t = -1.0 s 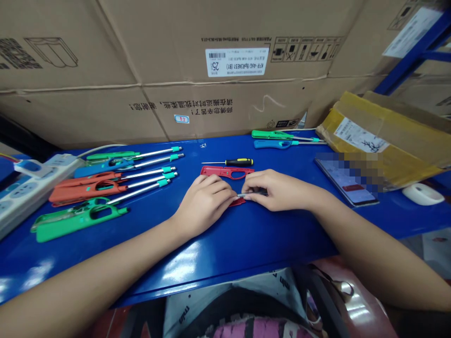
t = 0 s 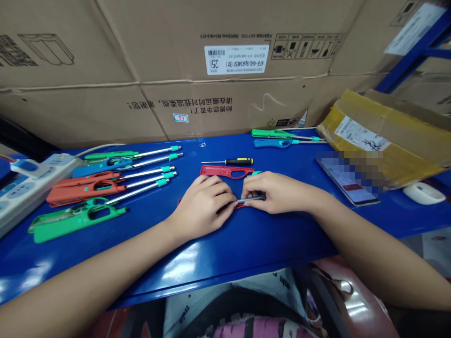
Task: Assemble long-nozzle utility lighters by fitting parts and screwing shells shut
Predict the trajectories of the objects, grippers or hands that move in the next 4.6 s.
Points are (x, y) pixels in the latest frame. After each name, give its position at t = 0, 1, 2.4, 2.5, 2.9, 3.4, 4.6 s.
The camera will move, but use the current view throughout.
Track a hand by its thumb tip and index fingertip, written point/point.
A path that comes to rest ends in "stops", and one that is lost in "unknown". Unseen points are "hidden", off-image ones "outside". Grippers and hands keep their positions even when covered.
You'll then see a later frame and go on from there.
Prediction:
open red lighter body with metal nozzle: (233, 203) (232, 202) (218, 200) (217, 201) (220, 203) (209, 202) (216, 203)
small teal plastic trigger: (256, 173) (256, 173) (251, 176) (252, 175) (252, 173) (217, 194) (227, 188)
left hand: (236, 202)/(236, 204) (240, 207)/(241, 204) (215, 201)/(218, 193) (215, 211)/(217, 193) (217, 211)/(220, 194) (217, 199)/(219, 202) (217, 199)/(221, 197)
right hand: (249, 202)/(249, 206) (246, 209)/(250, 209) (251, 177)/(249, 173) (252, 180)/(252, 172) (247, 176)/(247, 174) (218, 204)/(211, 192) (225, 191)/(225, 189)

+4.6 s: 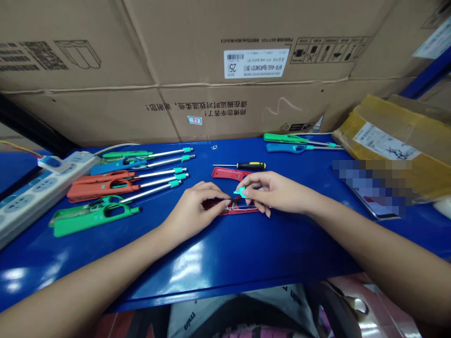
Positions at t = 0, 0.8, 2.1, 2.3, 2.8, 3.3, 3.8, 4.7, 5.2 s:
small teal plastic trigger: (241, 192) (245, 205) stops
left hand: (230, 203)/(233, 201) (232, 205)/(237, 201) (235, 221)/(237, 205) (232, 218)/(236, 207) (232, 219)/(235, 208) (227, 215)/(226, 212) (224, 213)/(231, 210) stops
right hand: (239, 195)/(238, 193) (243, 206)/(238, 207) (237, 203)/(240, 202) (238, 202)/(239, 203) (238, 203)/(242, 201) (251, 212)/(250, 210) (251, 210)/(253, 212) (257, 205)/(253, 213) (254, 207)/(258, 213)

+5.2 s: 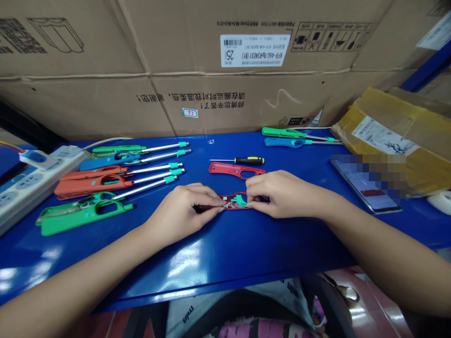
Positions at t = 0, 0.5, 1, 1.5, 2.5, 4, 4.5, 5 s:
left hand: (223, 209)/(230, 207) (226, 210)/(228, 205) (227, 210)/(228, 208) (226, 204)/(233, 197) (230, 207)/(235, 208) stops
right hand: (251, 203)/(256, 209) (251, 205)/(247, 207) (249, 211)/(244, 198) (246, 211)/(245, 198) (246, 213)/(250, 212) (248, 207)/(247, 202) (237, 205)/(241, 207) (236, 209)/(241, 209)

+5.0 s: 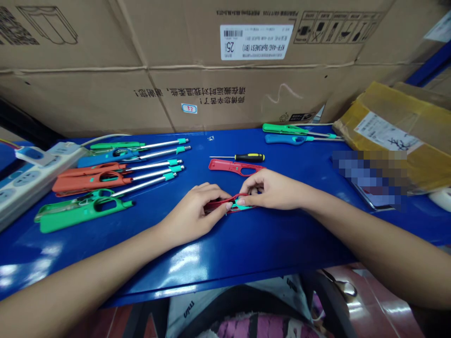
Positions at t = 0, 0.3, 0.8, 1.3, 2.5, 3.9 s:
open red lighter body with metal nozzle: (227, 203) (227, 203) (225, 200) (225, 202) (218, 189) (220, 193)
small teal plastic trigger: (240, 204) (238, 202) (235, 201) (234, 203) (223, 187) (231, 193)
left hand: (232, 205)/(235, 206) (230, 204)/(233, 205) (232, 205)/(231, 204) (233, 208)/(228, 206) (225, 187)/(217, 194) (227, 199)/(223, 196)
right hand: (237, 206)/(241, 206) (235, 203)/(238, 203) (240, 206)/(241, 201) (244, 212)/(249, 206) (255, 190)/(253, 188) (238, 201)/(238, 188)

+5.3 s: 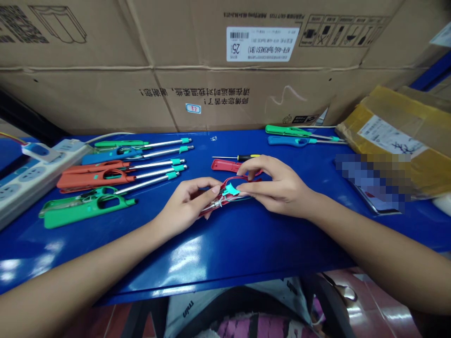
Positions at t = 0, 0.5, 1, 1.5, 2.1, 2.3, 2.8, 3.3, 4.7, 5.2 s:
left hand: (227, 188)/(226, 196) (227, 189)/(226, 199) (226, 191)/(226, 202) (224, 195)/(231, 197) (230, 190)/(231, 195) (232, 194)/(229, 192) (226, 198)/(228, 189) (228, 197)/(229, 190) (224, 191)/(228, 184) (225, 192)/(228, 185)
right hand: (248, 189)/(240, 194) (247, 188)/(240, 197) (240, 190)/(239, 195) (242, 195)/(240, 203) (239, 198)/(239, 201) (241, 203)/(235, 181) (240, 197)/(237, 190) (253, 208)/(252, 192) (246, 188)/(245, 192) (244, 190)/(246, 193)

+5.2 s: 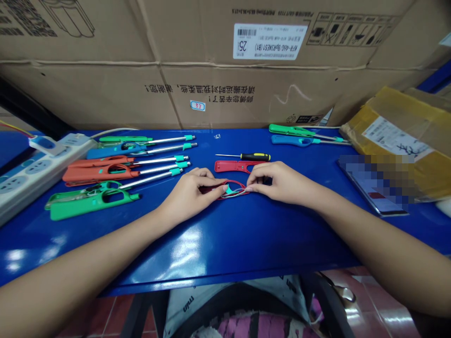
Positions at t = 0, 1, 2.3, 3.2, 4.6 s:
small teal plastic trigger: (230, 191) (231, 193) (231, 191) (231, 192) (243, 189)
right hand: (247, 188)/(248, 191) (251, 194)/(251, 191) (256, 191)/(256, 196) (249, 195)/(253, 195) (262, 191)/(263, 190)

